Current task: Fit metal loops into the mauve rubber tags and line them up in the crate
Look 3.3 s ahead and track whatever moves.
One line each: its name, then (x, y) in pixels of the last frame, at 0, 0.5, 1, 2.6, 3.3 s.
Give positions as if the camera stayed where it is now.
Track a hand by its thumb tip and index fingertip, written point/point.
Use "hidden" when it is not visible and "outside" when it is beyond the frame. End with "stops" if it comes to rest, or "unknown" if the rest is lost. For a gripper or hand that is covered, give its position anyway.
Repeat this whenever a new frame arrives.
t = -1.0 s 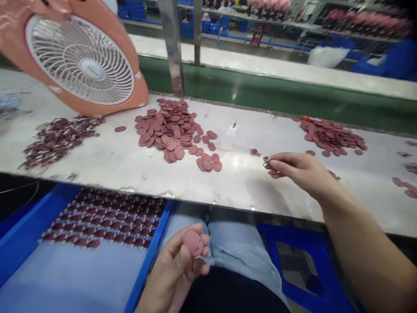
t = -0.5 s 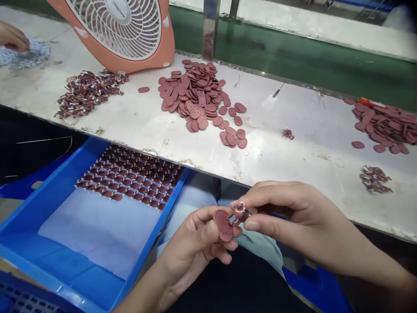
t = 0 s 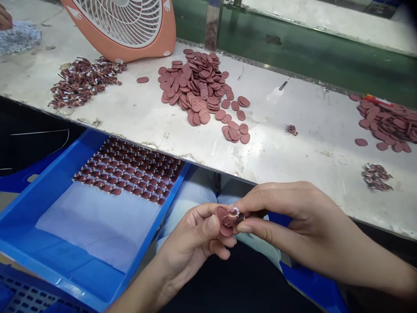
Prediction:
mauve oval rubber tag: (224, 221) (224, 220) (223, 220) (217, 225) (206, 219)
small metal loop piece: (235, 216) (233, 215) (231, 219) (229, 238) (216, 223)
left hand: (219, 216)/(230, 220) (221, 213)/(229, 219) (220, 215)/(226, 223) (217, 228)/(226, 218) (201, 214)/(214, 211)
right hand: (241, 226)/(229, 222) (238, 225)/(225, 228) (236, 225)/(230, 233) unknown

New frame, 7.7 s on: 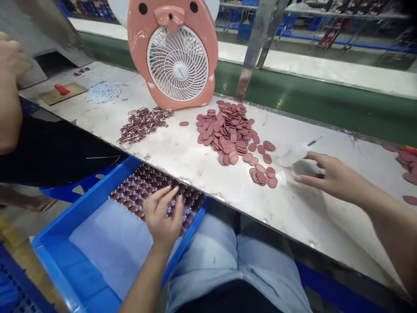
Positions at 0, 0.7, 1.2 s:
clear glue bottle with needle tip: (293, 156) (354, 200) (403, 278)
left hand: (178, 196)/(175, 188) (229, 161)/(225, 159) (230, 158)/(228, 159)

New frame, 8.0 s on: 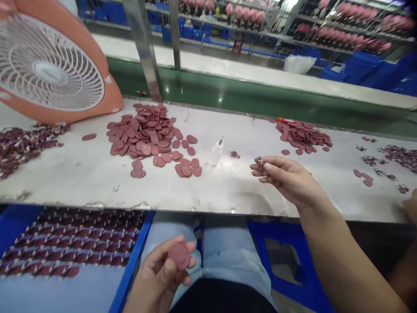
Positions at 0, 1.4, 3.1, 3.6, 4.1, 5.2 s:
mauve oval rubber tag: (179, 256) (191, 275) (179, 303) (179, 281) (178, 266) (176, 257)
small metal loop piece: (259, 163) (194, 272) outside (186, 294) (176, 275) (170, 272)
left hand: (183, 254)/(185, 239) (184, 267)/(195, 283) outside/(185, 288) (175, 281)/(188, 269) (172, 259)/(187, 261) (170, 249)/(185, 245)
right hand: (258, 163)/(253, 163) (206, 275)/(197, 282) outside (197, 295)/(185, 296) (194, 276)/(174, 272) (184, 269)/(177, 269)

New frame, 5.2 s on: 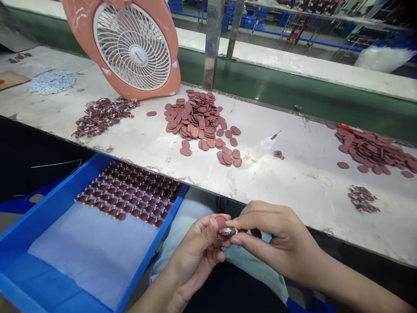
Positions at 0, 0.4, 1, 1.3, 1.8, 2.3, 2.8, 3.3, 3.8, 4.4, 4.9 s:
mauve oval rubber tag: (221, 226) (222, 227) (222, 226) (222, 227) (221, 223) (224, 224) (226, 224) (227, 234) (220, 228) (182, 207) (110, 231)
small metal loop piece: (228, 232) (228, 232) (228, 231) (229, 231) (233, 217) (233, 221) (234, 224) (238, 241) (230, 235) (182, 217) (120, 224)
left hand: (220, 217)/(227, 220) (222, 218)/(226, 220) (220, 216)/(227, 219) (220, 216)/(228, 218) (224, 208)/(231, 219) (222, 212)/(230, 218) (225, 213)/(234, 218) (223, 227)/(235, 224) (216, 217)/(234, 224) (191, 216)/(184, 219) (126, 221)/(123, 224)
right hand: (233, 237)/(228, 234) (234, 237)/(229, 235) (233, 236)/(228, 238) (233, 235)/(231, 238) (234, 230)/(230, 225) (234, 227)/(236, 231) (238, 230)/(237, 231) (246, 252)/(237, 227) (233, 236)/(225, 230) (195, 221)/(184, 215) (196, 225)/(185, 221)

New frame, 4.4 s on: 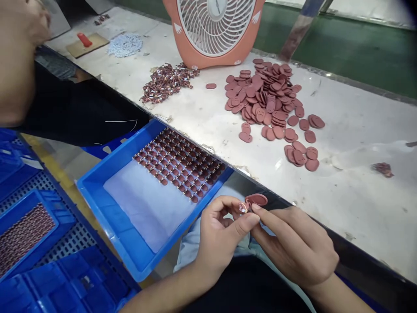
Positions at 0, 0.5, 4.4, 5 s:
clear glue bottle with needle tip: (373, 155) (373, 155) (373, 155) outside
mauve oval rubber tag: (256, 201) (158, 191) (168, 188) (168, 188)
small metal loop piece: (244, 208) (166, 188) hidden hidden
mauve oval rubber tag: (246, 137) (246, 137) (239, 149) (254, 156)
left hand: (259, 213)/(246, 211) (170, 187)/(167, 188) (245, 153)/(239, 147) (257, 160)/(256, 162)

